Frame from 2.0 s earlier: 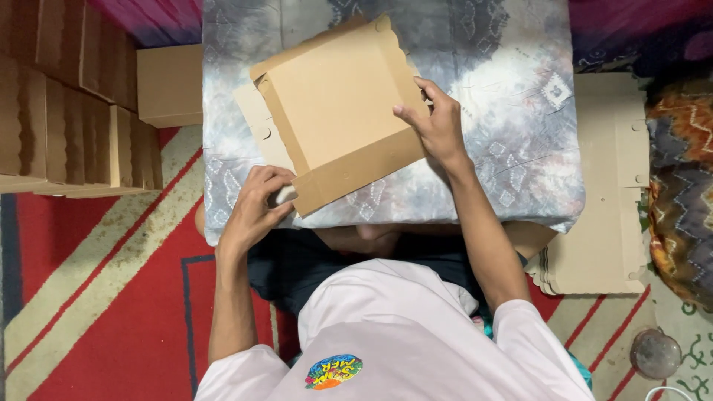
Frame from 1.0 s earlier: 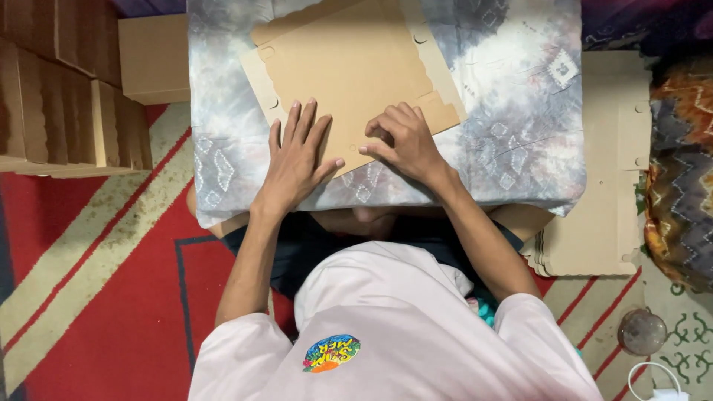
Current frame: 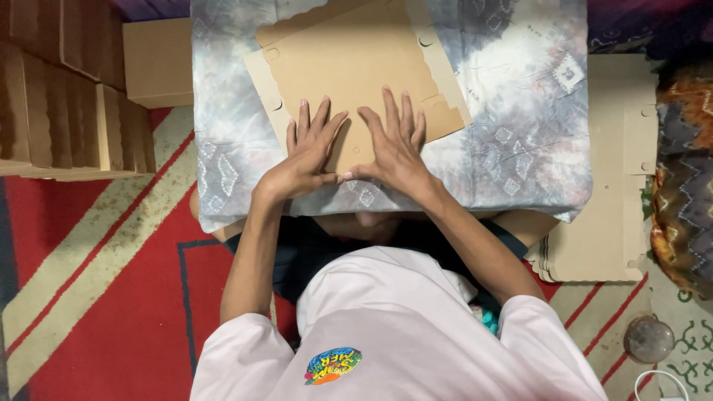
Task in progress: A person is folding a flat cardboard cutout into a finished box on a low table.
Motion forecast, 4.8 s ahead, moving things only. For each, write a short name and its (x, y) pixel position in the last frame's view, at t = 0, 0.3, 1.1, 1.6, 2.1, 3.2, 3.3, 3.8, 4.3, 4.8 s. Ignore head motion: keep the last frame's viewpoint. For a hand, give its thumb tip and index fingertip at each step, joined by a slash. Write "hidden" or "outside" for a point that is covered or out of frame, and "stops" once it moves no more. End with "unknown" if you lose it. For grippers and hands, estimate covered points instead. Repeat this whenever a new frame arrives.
left hand: (344, 183)/(346, 115) (338, 178)/(341, 115) (340, 180)/(351, 161) (341, 180)/(349, 157) (340, 181)/(349, 158) (339, 180)/(331, 155) (335, 179)/(331, 155) (335, 175)/(331, 154) (337, 179)/(331, 157) (336, 177)/(337, 162)
right hand: (343, 177)/(360, 111) (398, 153)/(445, 74) (422, 144)/(422, 129) (431, 138)/(434, 119) (412, 139)/(408, 126) (347, 169)/(370, 143) (362, 165)/(386, 138) (425, 131)/(456, 111) (346, 171)/(358, 153) (344, 168)/(354, 157)

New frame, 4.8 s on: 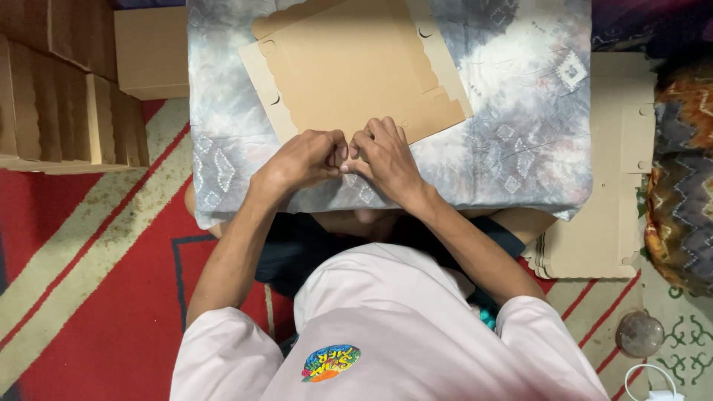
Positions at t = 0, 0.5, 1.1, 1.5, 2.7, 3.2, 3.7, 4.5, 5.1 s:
right hand: (345, 167)/(356, 155) (363, 165)/(381, 152) (419, 142)/(439, 123) (441, 133)/(453, 116) (358, 165)/(370, 147) (410, 142)/(429, 122) (442, 130)/(459, 113) (344, 169)/(360, 151) (378, 158)/(395, 141)

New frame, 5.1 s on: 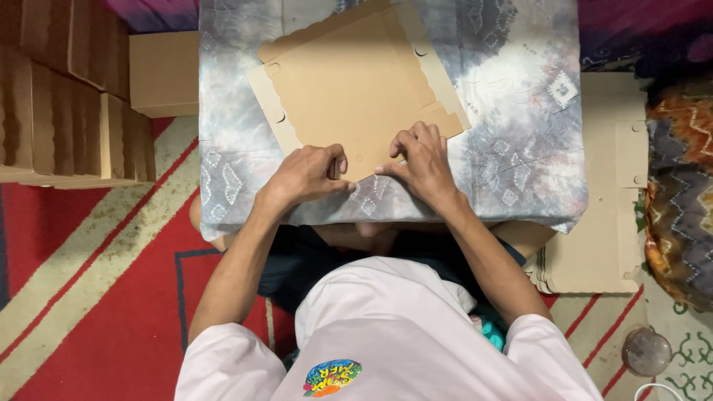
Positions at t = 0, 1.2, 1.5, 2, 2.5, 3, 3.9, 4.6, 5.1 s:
right hand: (379, 172)/(396, 156) (344, 183)/(358, 175) (342, 181)/(356, 177) (372, 173)/(391, 157) (428, 145)/(450, 127) (425, 136)/(444, 126) (362, 179)/(373, 159) (436, 146)/(453, 128) (430, 145)/(437, 128)

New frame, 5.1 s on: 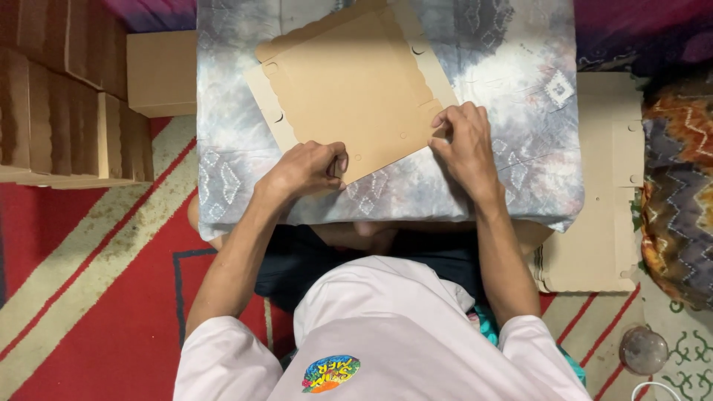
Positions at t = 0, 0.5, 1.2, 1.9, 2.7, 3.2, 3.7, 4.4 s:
right hand: (429, 144)/(436, 128) (343, 186)/(353, 168) (410, 156)/(427, 137) (423, 149)/(435, 139) (349, 178)/(365, 166) (397, 159)/(423, 137) (432, 144)/(455, 129) (346, 182)/(360, 168)

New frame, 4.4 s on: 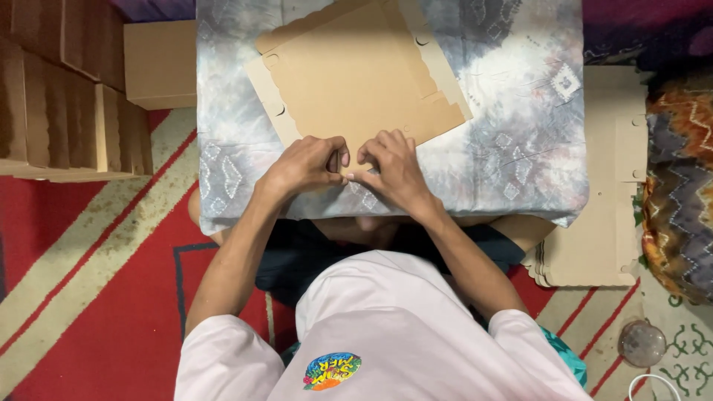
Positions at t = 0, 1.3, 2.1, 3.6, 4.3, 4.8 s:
left hand: (339, 184)/(341, 168) (343, 181)/(340, 167) (349, 180)/(342, 165) (346, 182)/(343, 168) (353, 177)/(342, 170) (345, 181)/(340, 175)
right hand: (348, 177)/(363, 163) (442, 135)/(459, 121) (353, 173)/(365, 158) (348, 177)/(364, 165) (418, 145)/(437, 130) (439, 135)/(457, 121)

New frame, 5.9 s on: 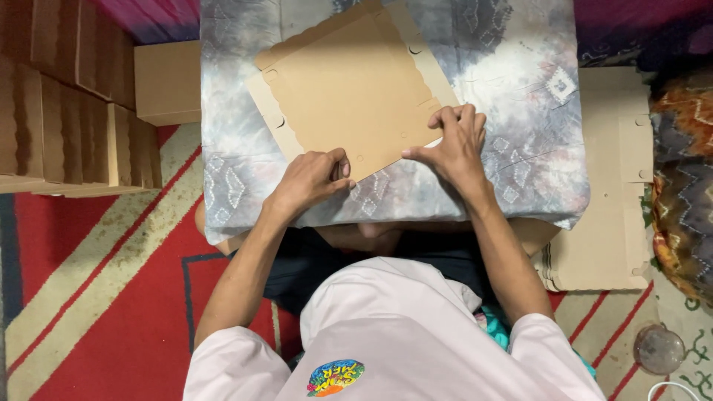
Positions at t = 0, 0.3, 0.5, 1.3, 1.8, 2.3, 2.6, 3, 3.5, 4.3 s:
right hand: (406, 158)/(435, 129) (439, 139)/(461, 115) (441, 140)/(462, 118) (361, 180)/(382, 152) (432, 145)/(452, 121) (403, 152)/(412, 137) (350, 184)/(359, 165) (359, 180)/(371, 163) (437, 140)/(454, 124) (366, 182)/(382, 156)

